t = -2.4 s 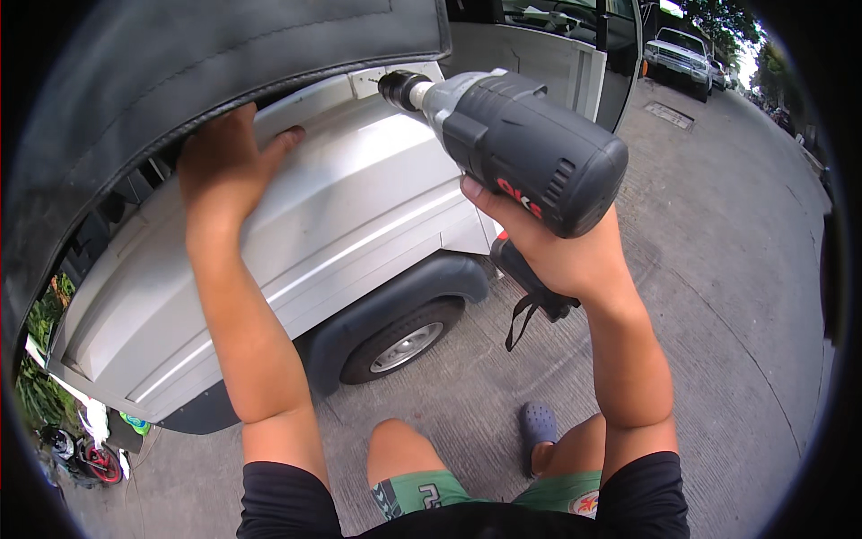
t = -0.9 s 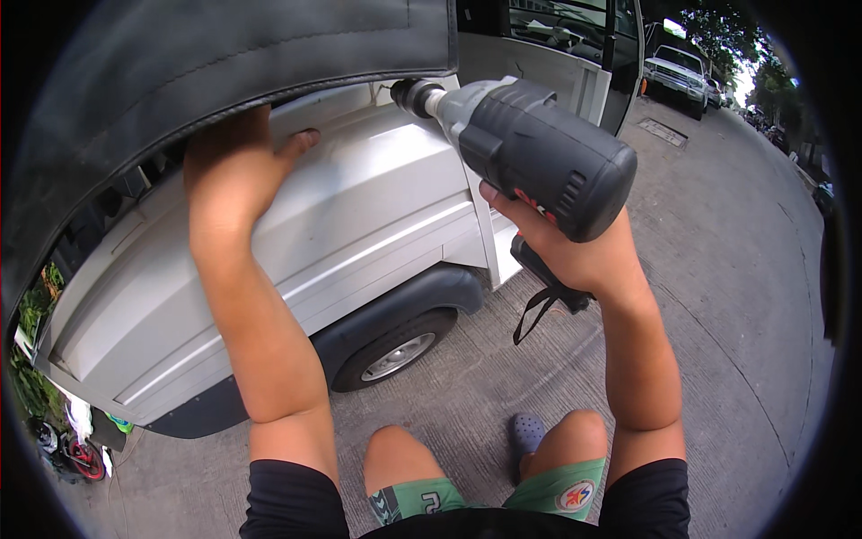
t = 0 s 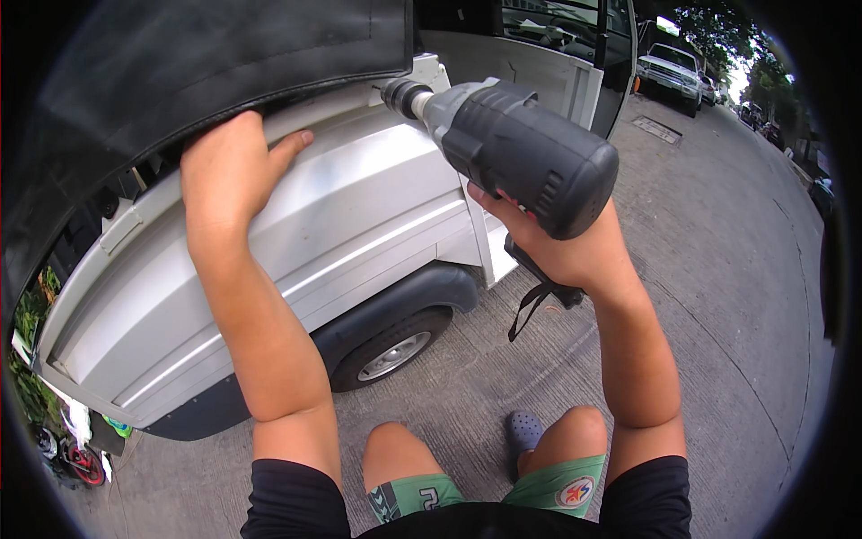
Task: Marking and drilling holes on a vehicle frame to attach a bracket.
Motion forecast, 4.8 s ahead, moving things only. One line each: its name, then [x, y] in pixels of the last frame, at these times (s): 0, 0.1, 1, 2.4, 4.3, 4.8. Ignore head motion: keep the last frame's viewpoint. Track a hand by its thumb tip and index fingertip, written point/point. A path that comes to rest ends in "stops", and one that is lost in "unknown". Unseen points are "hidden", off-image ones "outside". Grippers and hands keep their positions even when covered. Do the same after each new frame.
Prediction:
black and silver cordless drill: [512, 148] [514, 144] [549, 217] [473, 172] [459, 140] [473, 150]
left hand: [304, 136]/[255, 146] [306, 133]/[254, 144] [359, 138]/[267, 123] [382, 136]/[276, 127] unknown
right hand: [490, 202]/[502, 128] [489, 197]/[503, 129] [504, 258]/[517, 218] [456, 222]/[472, 112] [439, 209]/[457, 145] [455, 212]/[468, 134]

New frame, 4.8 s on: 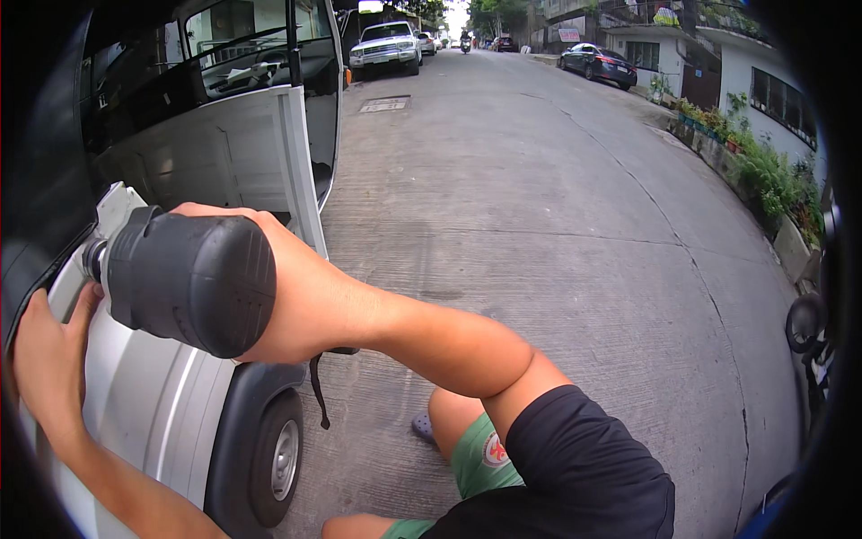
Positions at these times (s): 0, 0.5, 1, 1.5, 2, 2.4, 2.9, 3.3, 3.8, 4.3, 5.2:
black and silver cordless drill: [175, 276] [381, 258] [379, 349] [377, 383] [267, 254] [256, 251] [254, 254] [253, 257] [255, 257] [255, 258] [243, 214]
left hand: [73, 291]/[43, 300] [116, 298]/[63, 333] [65, 250]/[54, 335] [108, 292]/[57, 336] [125, 283]/[66, 327] [123, 271]/[65, 329] [124, 267]/[67, 331] [125, 266]/[65, 330] [123, 265]/[68, 334] [122, 265]/[67, 332] [117, 291]/[67, 323]
right hand: [198, 341]/[163, 266] [352, 318]/[342, 256] [371, 376]/[365, 369] [370, 409]/[344, 375] [244, 311]/[241, 294] [245, 320]/[231, 302] [242, 321]/[228, 304] [245, 322]/[226, 308] [248, 324]/[223, 312] [249, 325]/[222, 309] [235, 294]/[234, 269]

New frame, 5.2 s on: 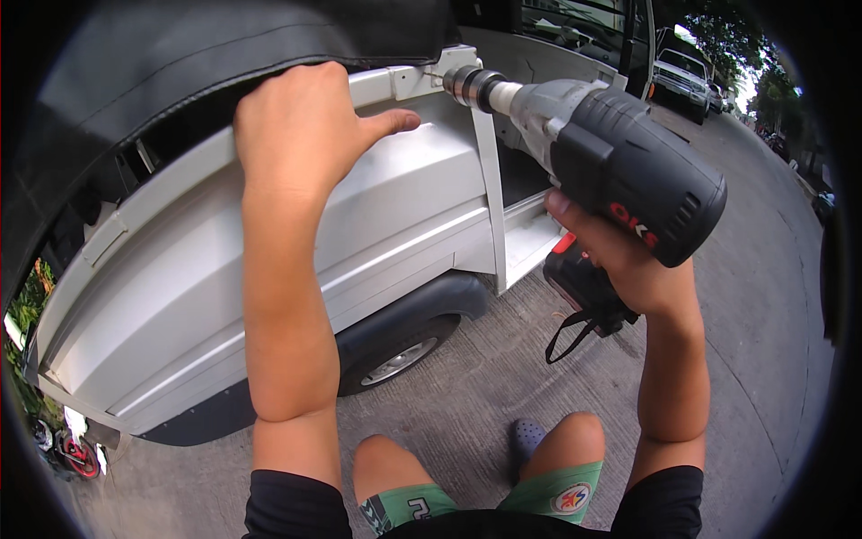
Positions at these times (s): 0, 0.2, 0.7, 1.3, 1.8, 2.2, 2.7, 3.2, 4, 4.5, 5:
black and silver cordless drill: [606, 159] [598, 172] [595, 170] [596, 160] [593, 152] [594, 151] [589, 155] [590, 152] [591, 152] [585, 151] [582, 151]
left hand: [409, 125]/[323, 114] [405, 121]/[322, 111] [401, 124]/[322, 113] [395, 124]/[324, 111] [387, 124]/[320, 113] [386, 124]/[318, 110] [384, 125]/[319, 112] [385, 127]/[317, 114] [387, 127]/[322, 113] [388, 115]/[316, 110] [389, 113]/[315, 108]
right hand: [553, 215]/[563, 195] [553, 218]/[558, 191] [556, 210]/[558, 179] [559, 215]/[561, 187] [555, 213]/[564, 165] [553, 214]/[563, 172] [549, 212]/[558, 175] [552, 209]/[560, 169] stops

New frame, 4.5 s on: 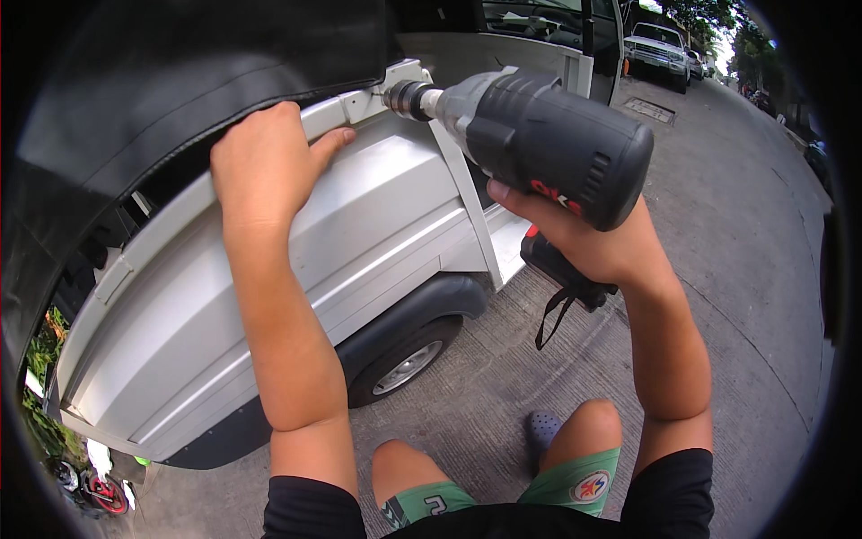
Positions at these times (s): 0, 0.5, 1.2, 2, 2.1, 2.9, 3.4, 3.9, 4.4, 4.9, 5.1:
black and silver cordless drill: [533, 140] [529, 141] [535, 142] [529, 148] [530, 147] [536, 170] [533, 150] [518, 144] [526, 157] [529, 163] [529, 167]
right hand: [502, 202]/[509, 165] [502, 203]/[507, 161] [504, 200]/[510, 161] [506, 208]/[509, 170] [505, 206]/[509, 165] [493, 214]/[495, 183] [514, 217]/[513, 143] [511, 220]/[508, 163] [493, 214]/[505, 156] [491, 214]/[502, 162] [488, 214]/[494, 184]

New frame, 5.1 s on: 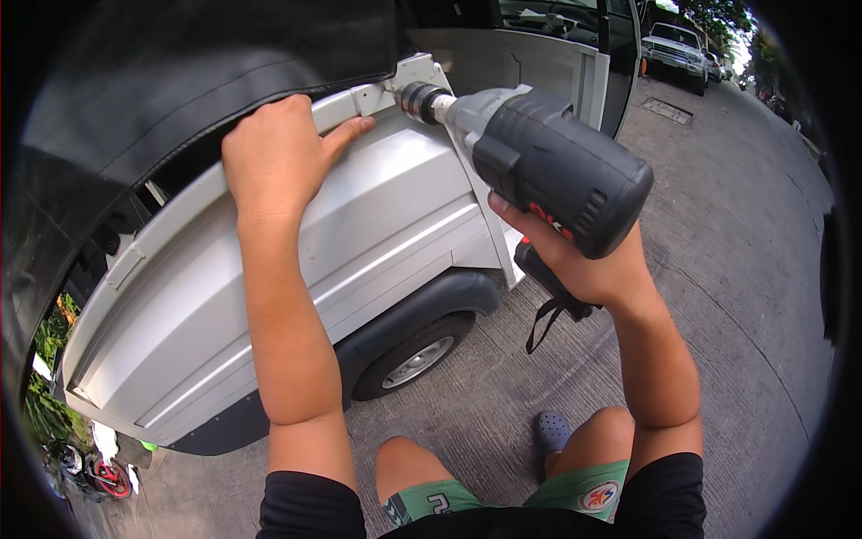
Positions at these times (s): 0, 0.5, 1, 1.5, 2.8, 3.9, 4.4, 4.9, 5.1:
black and silver cordless drill: [540, 162] [540, 161] [530, 148] [537, 146] [523, 129] [541, 165] [542, 163] [549, 168] [544, 154]
right hand: [498, 208]/[505, 178] [504, 209]/[514, 153] [519, 215]/[520, 131] [528, 209]/[529, 134] [512, 207]/[510, 132] [495, 220]/[506, 184] [497, 215]/[506, 185] [500, 213]/[509, 185] [514, 214]/[518, 173]

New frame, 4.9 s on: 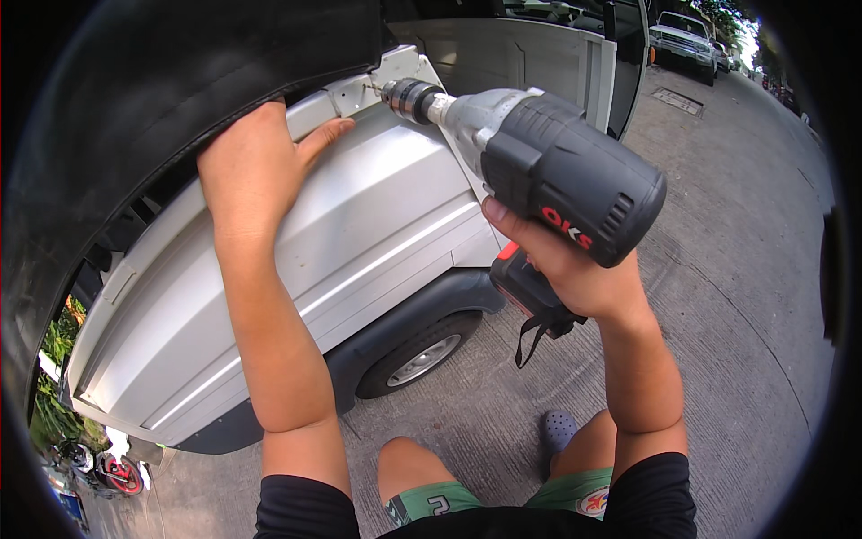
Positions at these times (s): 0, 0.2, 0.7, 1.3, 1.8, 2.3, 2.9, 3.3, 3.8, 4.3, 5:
black and silver cordless drill: [545, 167] [540, 151] [534, 139] [539, 153] [542, 159] [570, 149] [636, 126] [640, 114] [621, 142] [608, 144] [617, 154]
left hand: [356, 124]/[276, 137] [355, 124]/[277, 135] [357, 123]/[281, 131] [353, 124]/[278, 137] [355, 123]/[279, 139] [356, 124]/[280, 139] [351, 114]/[295, 125] [371, 113]/[302, 119] [360, 113]/[295, 97] stops
right hand: [491, 218]/[502, 187] [507, 218]/[511, 173] [529, 225]/[523, 134] [502, 217]/[514, 164] [493, 214]/[499, 176] [509, 193]/[519, 182] [582, 179]/[587, 153] [590, 181]/[597, 162] [554, 192]/[563, 179] [553, 194]/[559, 178] [554, 201]/[572, 184]

